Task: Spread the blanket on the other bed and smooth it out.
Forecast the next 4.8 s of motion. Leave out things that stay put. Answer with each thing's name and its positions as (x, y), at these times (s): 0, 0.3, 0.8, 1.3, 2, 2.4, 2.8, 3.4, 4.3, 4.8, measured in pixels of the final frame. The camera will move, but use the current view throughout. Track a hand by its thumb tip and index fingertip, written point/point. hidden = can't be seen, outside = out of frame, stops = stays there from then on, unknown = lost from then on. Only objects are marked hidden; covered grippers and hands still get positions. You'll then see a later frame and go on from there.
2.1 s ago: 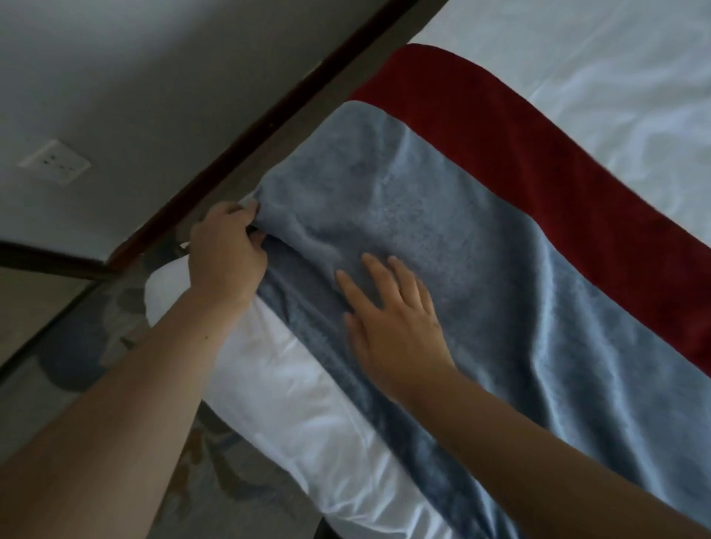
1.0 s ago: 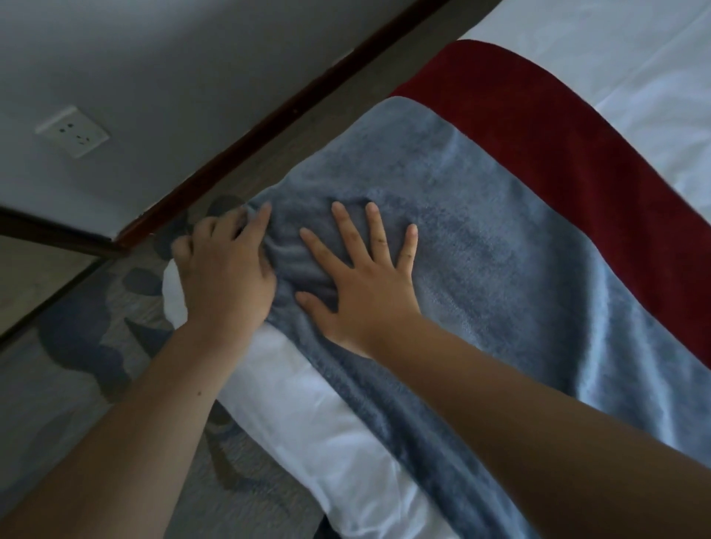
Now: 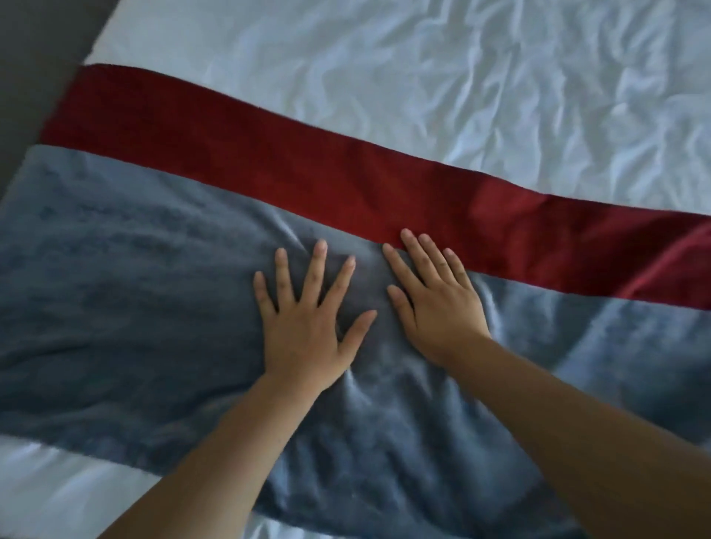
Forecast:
blue-gray blanket with red stripe: (361, 306) (429, 314) (429, 286) (478, 323) (518, 343) (530, 353) (544, 363) (564, 336) (652, 347) outside
left hand: (370, 313)/(345, 259) (426, 271)/(412, 234) (415, 143)/(407, 139) (500, 283)/(492, 242) outside outside (634, 421)/(630, 404) (656, 224)/(641, 214) outside outside
right hand: (394, 286)/(393, 244) (452, 253)/(467, 205) (508, 163)/(502, 161) (513, 260)/(514, 225) outside outside (651, 451)/(642, 432) (681, 240)/(696, 209) outside outside

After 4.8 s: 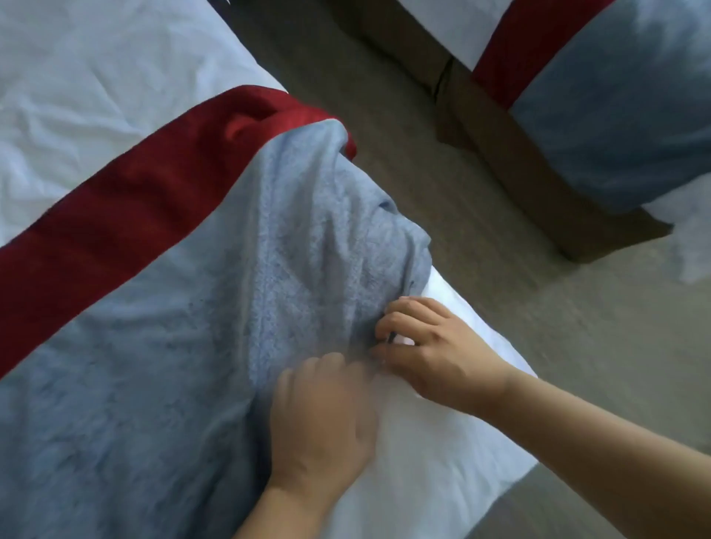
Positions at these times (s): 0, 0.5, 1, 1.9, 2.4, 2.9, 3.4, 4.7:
blue-gray blanket with red stripe: (167, 333) (212, 328) (216, 326) (261, 308) (228, 301) (257, 299) (255, 277) (240, 294)
left hand: (359, 399)/(352, 376) (398, 410)/(391, 414) (406, 413)/(421, 392) (432, 424)/(445, 393) (340, 233)/(346, 220) (305, 130)/(290, 111) (274, 106)/(295, 107) (402, 243)/(390, 230)
right hand: (378, 356)/(380, 350) (414, 377)/(420, 387) (459, 350)/(455, 336) (480, 365)/(464, 347) (387, 279)/(381, 263) (303, 230)/(307, 197) (309, 232)/(309, 197) (443, 269)/(429, 291)

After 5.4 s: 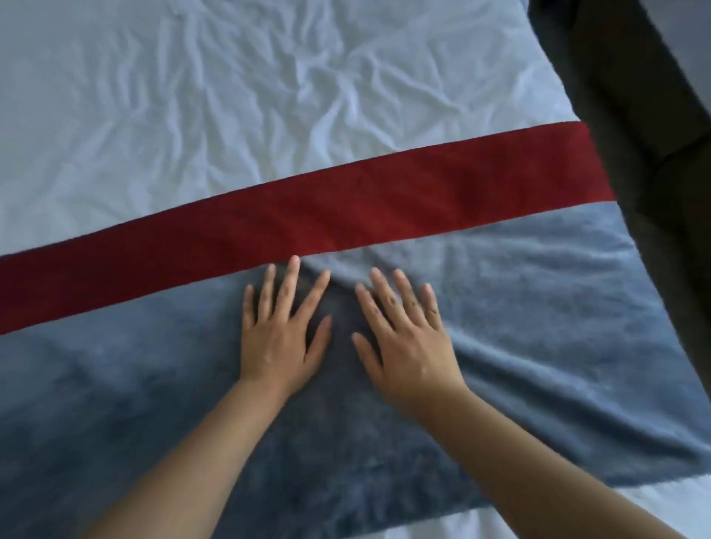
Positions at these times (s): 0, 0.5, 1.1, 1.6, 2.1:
blue-gray blanket with red stripe: (322, 322) (246, 341) (211, 353) (238, 353) (240, 355)
left hand: (325, 319)/(318, 277) (211, 357)/(188, 316) (85, 360)/(56, 333) (230, 358)/(212, 314) (151, 363)/(125, 327)
right hand: (357, 334)/(364, 290) (335, 321)/(358, 267) (347, 274)/(386, 237) (254, 335)/(258, 289) (291, 316)/(309, 269)

